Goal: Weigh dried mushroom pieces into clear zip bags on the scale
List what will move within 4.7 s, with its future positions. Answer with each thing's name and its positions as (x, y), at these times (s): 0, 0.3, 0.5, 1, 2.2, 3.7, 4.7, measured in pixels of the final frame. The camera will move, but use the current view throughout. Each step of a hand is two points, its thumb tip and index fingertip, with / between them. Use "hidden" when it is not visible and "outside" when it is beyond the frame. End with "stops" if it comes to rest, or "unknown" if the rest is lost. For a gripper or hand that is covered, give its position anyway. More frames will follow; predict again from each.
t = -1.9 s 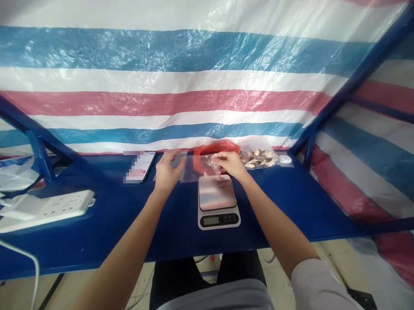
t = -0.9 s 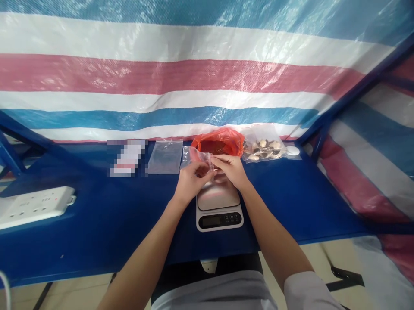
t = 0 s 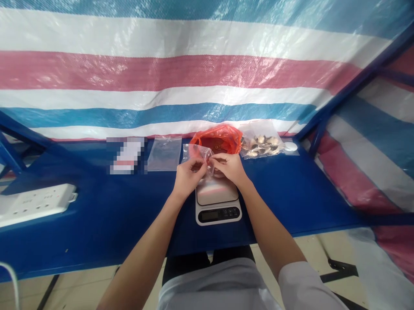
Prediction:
clear zip bag: (199, 159) (203, 155) (205, 159) (207, 166) (199, 164) (183, 164) (183, 163)
left hand: (207, 165)/(206, 167) (197, 163)/(197, 164) (204, 164)/(202, 154) (217, 183)/(213, 143) (210, 167)/(203, 146) (190, 153)/(182, 144) (191, 154)/(183, 144)
right hand: (210, 161)/(209, 160) (214, 157)/(213, 158) (212, 160)/(212, 160) (211, 161)/(210, 161) (201, 161)/(202, 164) (195, 151)/(192, 153) unknown

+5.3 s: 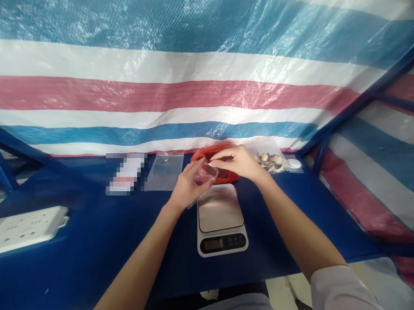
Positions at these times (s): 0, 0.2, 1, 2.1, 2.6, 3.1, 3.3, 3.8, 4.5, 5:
clear zip bag: (204, 178) (204, 181) (198, 180) (190, 180) (189, 181) (190, 181) (196, 183) (211, 184) (220, 183) (224, 194)
left hand: (212, 180)/(207, 158) (212, 182)/(206, 161) (206, 179)/(199, 160) (199, 177)/(191, 158) (197, 177)/(189, 158) (198, 179)/(191, 159) (204, 181)/(198, 161) (226, 188)/(219, 161) (220, 202)/(217, 176) (213, 203)/(211, 186)
right hand: (212, 163)/(209, 163) (207, 173)/(206, 180) (233, 158)/(227, 157) (217, 170)/(211, 163) (205, 172)/(203, 174) unknown

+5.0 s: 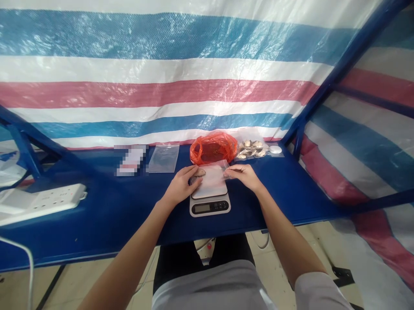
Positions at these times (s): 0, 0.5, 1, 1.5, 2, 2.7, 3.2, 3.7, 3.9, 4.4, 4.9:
clear zip bag: (212, 175) (216, 172) (216, 172) (216, 172) (216, 172) (214, 171) (205, 167) (207, 169) (207, 171) stops
dried mushroom piece: (200, 173) (203, 173) (203, 173) (203, 173) (203, 173) (203, 174) (199, 178) (205, 181) (208, 183) stops
left hand: (201, 179)/(200, 167) (185, 177)/(185, 168) (186, 182)/(185, 171) (186, 181)/(185, 171) (187, 178)/(187, 169) (205, 172)/(207, 167) (208, 146)/(209, 148) (200, 148)/(200, 153) (199, 151)/(198, 154) stops
right hand: (225, 172)/(224, 172) (239, 169)/(237, 168) (236, 176)/(235, 167) (236, 176)/(235, 168) (240, 168)/(237, 164) (226, 167)/(224, 164) (216, 152)/(212, 151) (216, 149)/(215, 151) (216, 151)/(215, 153) stops

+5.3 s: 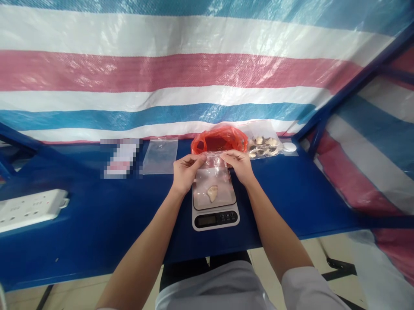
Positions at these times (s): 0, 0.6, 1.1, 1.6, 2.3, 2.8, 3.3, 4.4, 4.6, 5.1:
clear zip bag: (212, 178) (211, 179) (212, 181) (212, 180) (213, 180) (214, 182) (212, 181) (211, 180) (214, 178) (252, 147)
dried mushroom piece: (212, 193) (212, 194) (215, 195) (216, 195) (218, 194) (220, 196) (213, 196) (211, 194) (216, 192) (258, 162)
left hand: (206, 157)/(204, 159) (208, 159)/(207, 158) (209, 159)/(208, 160) (208, 159)/(207, 162) (207, 160)/(207, 160) (210, 161)/(210, 161) (210, 161)/(209, 161) (206, 159)/(204, 161) (207, 159)/(206, 161) (243, 125)/(238, 128)
right hand: (220, 156)/(220, 158) (219, 156)/(217, 158) (218, 157)/(218, 158) (218, 157)/(218, 158) (217, 159)/(218, 159) (216, 159)/(216, 160) (218, 159)/(216, 160) (219, 158)/(215, 158) (224, 154)/(219, 155) (260, 145)/(256, 146)

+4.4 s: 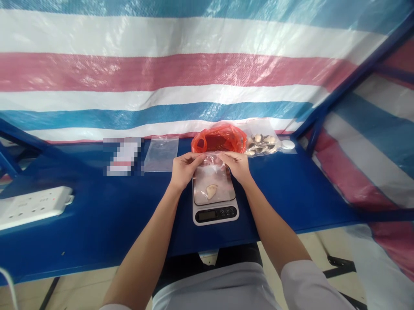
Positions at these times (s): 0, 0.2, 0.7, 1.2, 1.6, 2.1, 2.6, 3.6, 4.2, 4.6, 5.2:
clear zip bag: (212, 177) (214, 174) (251, 144) (261, 123) (263, 126) (256, 131) (259, 132) (261, 136) stops
dried mushroom piece: (212, 190) (217, 189) (258, 158) hidden hidden hidden hidden hidden hidden hidden hidden
left hand: (206, 156)/(204, 158) (207, 156)/(206, 158) (241, 123)/(237, 126) (262, 143)/(264, 137) (261, 147)/(264, 139) (258, 149)/(261, 141) (252, 146)/(253, 141) (185, 180)/(184, 167) (185, 180)/(184, 167) unknown
right hand: (219, 154)/(215, 155) (223, 151)/(219, 153) (258, 142)/(255, 143) (266, 122)/(262, 122) (272, 119)/(267, 109) (256, 130)/(251, 127) (261, 131)/(254, 127) (238, 175)/(235, 166) (238, 175)/(235, 166) (238, 175)/(235, 165) (241, 171)/(237, 165)

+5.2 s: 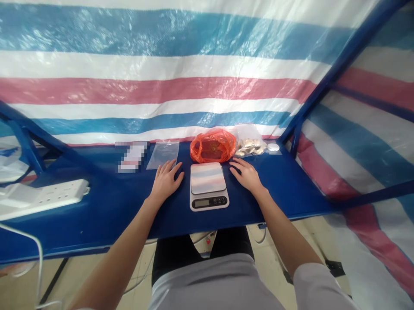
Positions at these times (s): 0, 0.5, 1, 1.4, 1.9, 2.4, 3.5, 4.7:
clear zip bag: (248, 139) (248, 139) (245, 136) (244, 138) (234, 137) (208, 153) (181, 166) (189, 167)
left hand: (182, 173)/(182, 163) (184, 162)/(184, 156) (185, 163)/(184, 156) (185, 163)/(184, 156) (186, 160)/(188, 155) (198, 149)/(196, 147) (185, 152)/(185, 144) (196, 147)/(195, 153)
right hand: (232, 168)/(229, 164) (241, 146)/(239, 139) (243, 147)/(240, 139) (245, 141)/(242, 139) (239, 138)/(236, 137) (217, 155)/(215, 157) (196, 148)/(194, 145) (198, 156)/(196, 154)

